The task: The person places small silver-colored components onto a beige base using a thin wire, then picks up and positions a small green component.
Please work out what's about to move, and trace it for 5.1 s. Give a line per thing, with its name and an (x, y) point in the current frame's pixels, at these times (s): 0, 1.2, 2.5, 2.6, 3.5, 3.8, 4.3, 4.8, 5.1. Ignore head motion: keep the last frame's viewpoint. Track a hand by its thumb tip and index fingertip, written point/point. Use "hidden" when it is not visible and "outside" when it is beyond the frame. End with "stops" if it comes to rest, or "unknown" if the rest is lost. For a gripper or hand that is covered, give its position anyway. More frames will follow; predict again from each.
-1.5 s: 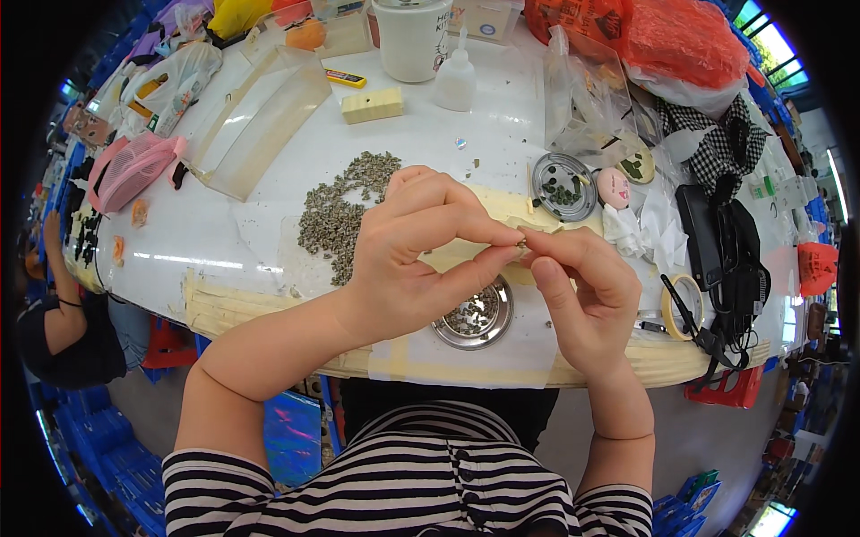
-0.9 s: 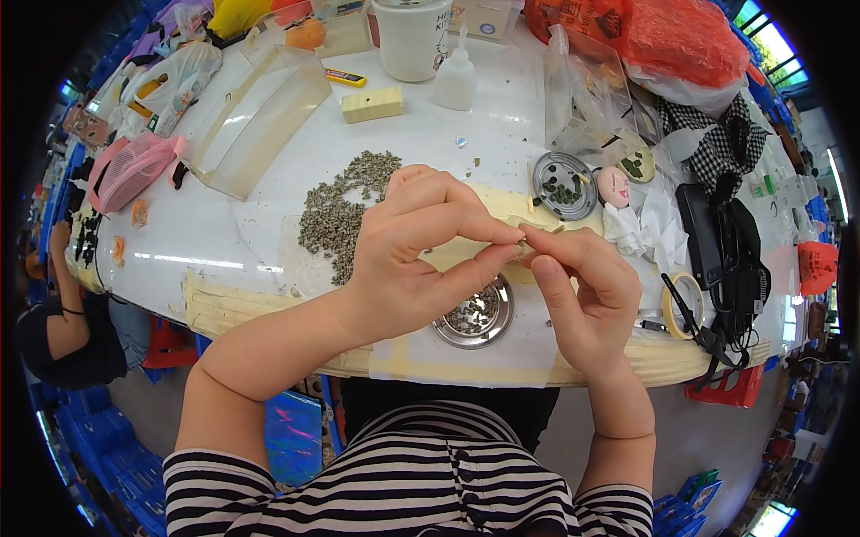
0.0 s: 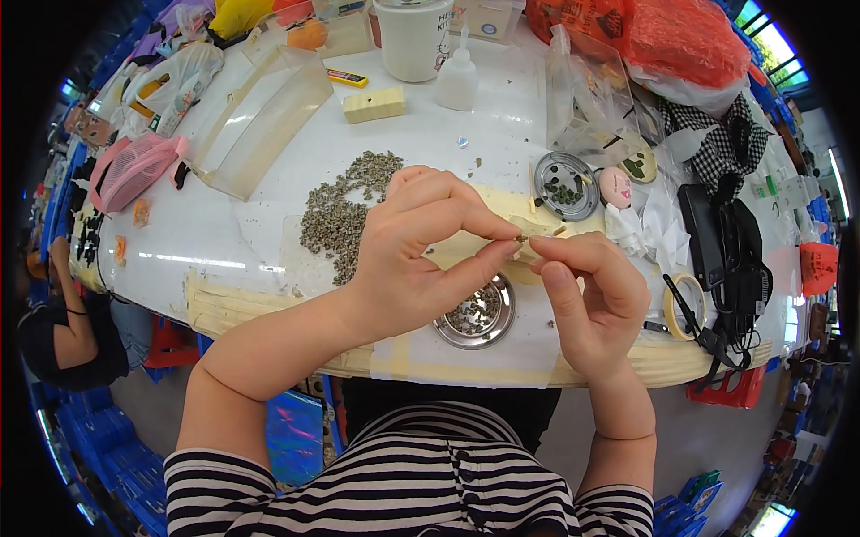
left hand: (493, 249)/(503, 234) (495, 253)/(505, 237) (499, 260)/(515, 243) stops
right hand: (534, 266)/(531, 239) (526, 261)/(524, 236) (530, 265)/(520, 249) (531, 265)/(521, 250) (537, 260)/(521, 252) (546, 257)/(537, 244) (543, 260)/(527, 252) (548, 260)/(537, 244) (553, 258)/(540, 244)

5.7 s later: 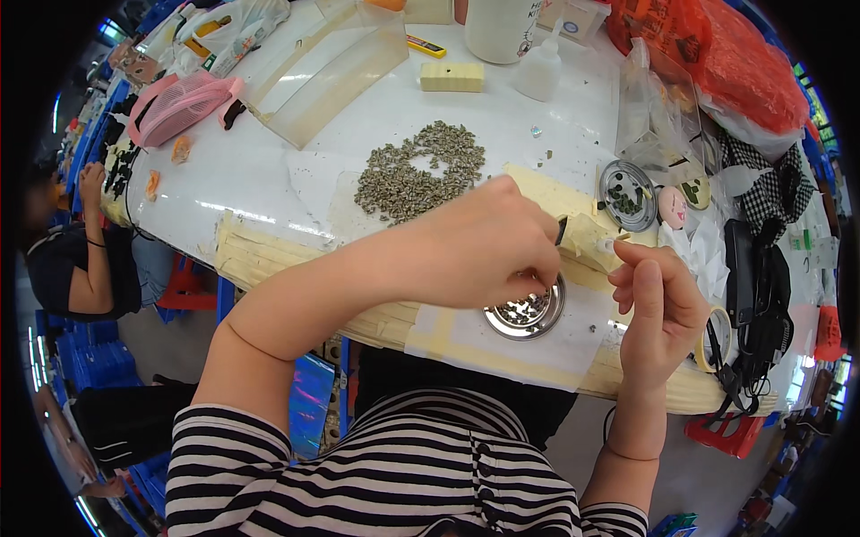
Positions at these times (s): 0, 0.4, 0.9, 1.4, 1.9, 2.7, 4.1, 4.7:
small silver component: hidden hidden (586, 238) (594, 267) (590, 269) (593, 249) stops
left hand: (529, 291)/(532, 288) (477, 171)/(471, 161) (569, 236)/(567, 220) (575, 282)/(590, 259) (570, 271)/(587, 263) (564, 251)/(581, 241) (559, 258)/(588, 246) (564, 256)/(588, 249)
right hand: (636, 262)/(615, 250) (637, 261)/(616, 250) (593, 269)/(586, 258) (596, 269)/(586, 274) (592, 268)/(592, 277) (609, 269)/(605, 253) (602, 273)/(589, 250) (608, 271)/(592, 249)

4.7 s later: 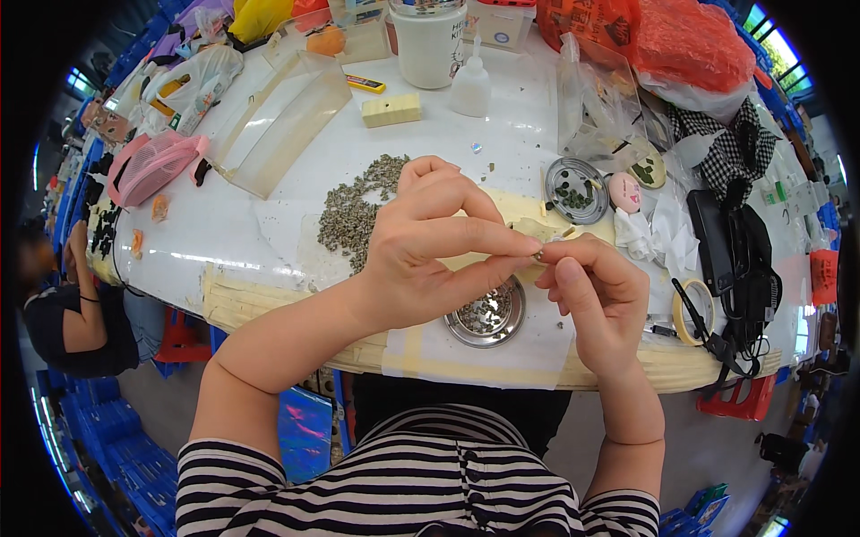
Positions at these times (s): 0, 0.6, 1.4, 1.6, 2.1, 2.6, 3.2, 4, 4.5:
small silver component: hidden hidden hidden hidden hidden hidden (517, 225) (537, 264) (537, 264)
left hand: (510, 262)/(527, 250) (507, 251)/(524, 242) (505, 253)/(522, 238) (507, 262)/(521, 248) (473, 258)/(476, 253) (424, 189)/(416, 185) (505, 235)/(505, 212) (516, 268)/(524, 254) (514, 270)/(524, 256)
right hand: (554, 267)/(536, 250) (567, 267)/(548, 250) (554, 265)/(538, 245) (562, 259)/(546, 241) (574, 262)/(554, 250) (579, 260)/(557, 248) (546, 264)/(538, 249) (542, 263)/(545, 265) (539, 263)/(540, 259)

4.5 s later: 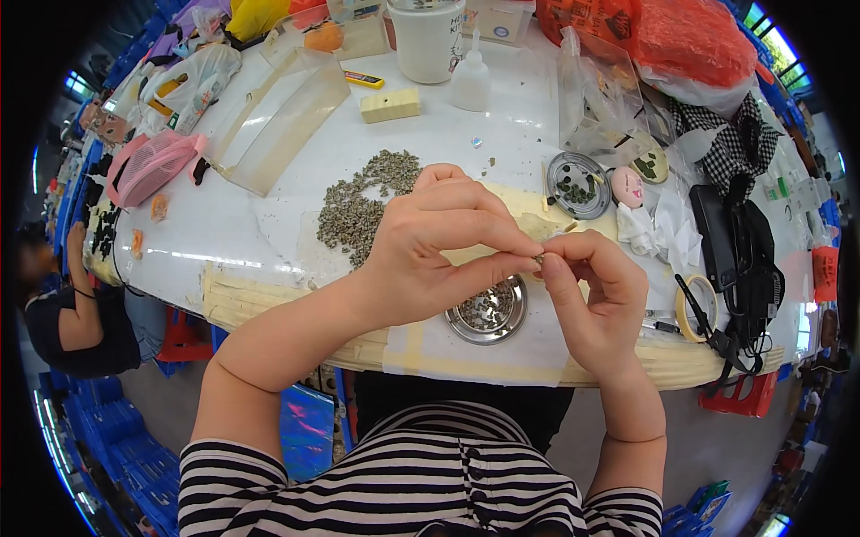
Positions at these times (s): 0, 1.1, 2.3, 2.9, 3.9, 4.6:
left hand: (515, 266)/(526, 251) (514, 259)/(524, 241) (437, 175)/(431, 172) (521, 253)/(514, 242) (520, 265)/(533, 245) (527, 270)/(531, 253)

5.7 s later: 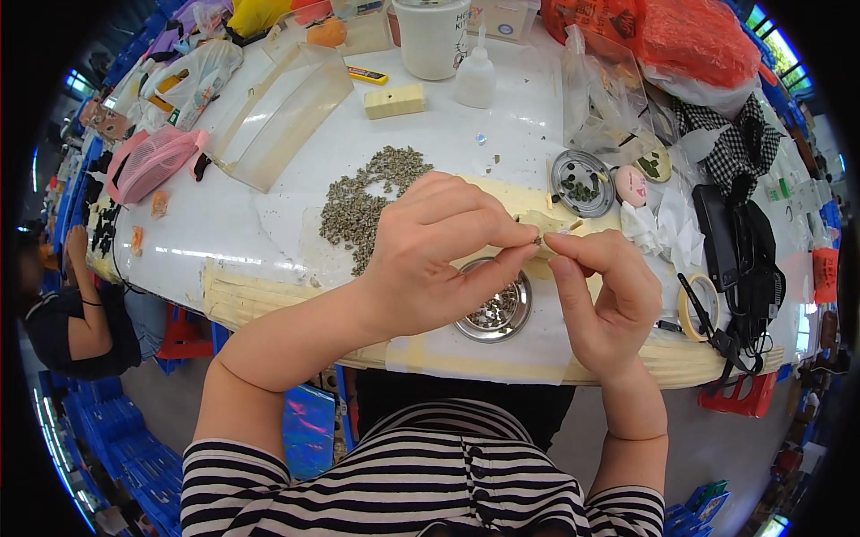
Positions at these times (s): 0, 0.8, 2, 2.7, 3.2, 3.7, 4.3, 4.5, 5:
small silver component: (539, 240) (539, 238) (543, 254) (518, 204) (546, 250) stops
thin wire with beige handle: (574, 226) (574, 226) (591, 252) (585, 242) (580, 234) stops
left hand: (514, 248)/(526, 238) (514, 245)/(526, 231) (523, 267)/(527, 252) (493, 202)/(491, 218) (520, 251)/(530, 248) (515, 257)/(524, 250) (517, 256)/(530, 253) (518, 250)/(530, 253) (519, 244)/(525, 249)
right hand: (552, 256)/(554, 237) (551, 259)/(551, 239) (609, 246)/(616, 238) (577, 232)/(591, 223) (547, 257)/(566, 247) (555, 261)/(559, 240) (551, 258)/(556, 242) (549, 257)/(558, 243) (559, 264)/(570, 247)

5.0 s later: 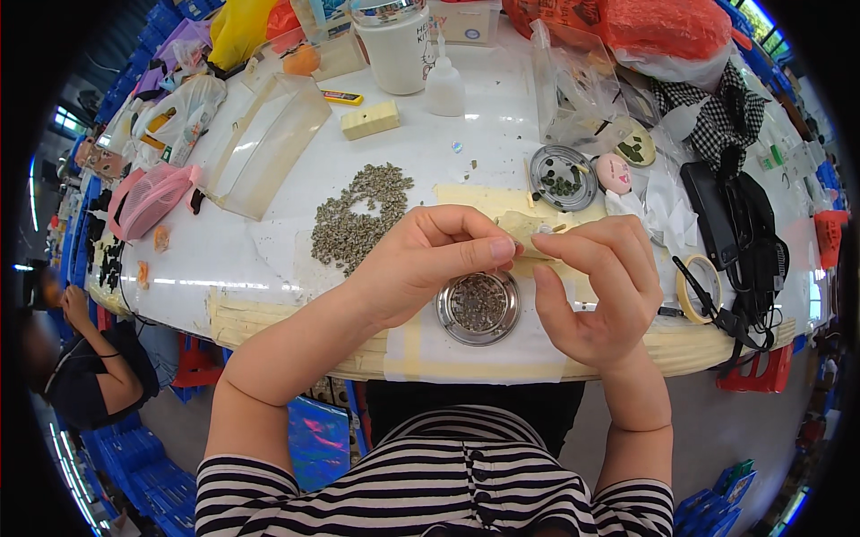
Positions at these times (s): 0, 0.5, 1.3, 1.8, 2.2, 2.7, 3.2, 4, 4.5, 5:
thin wire with beige handle: (556, 228) (556, 228) (556, 228) (556, 228) (556, 228) (556, 229) (556, 229) (563, 261) stops
left hand: (495, 246)/(504, 250) (500, 253)/(509, 254) (507, 263)/(512, 250) (510, 270)/(512, 250) (507, 274)/(514, 256) (499, 271)/(505, 258) (500, 269)/(505, 254) (509, 278)/(510, 264) stops
right hand: (539, 261)/(544, 244) (536, 257)/(535, 244) (530, 256)/(533, 241) (532, 258)/(532, 244) (534, 267)/(531, 245) (558, 249)/(555, 226) (565, 230)/(573, 220) (584, 257)/(579, 243) (578, 255)/(577, 244) (575, 255)/(574, 244)

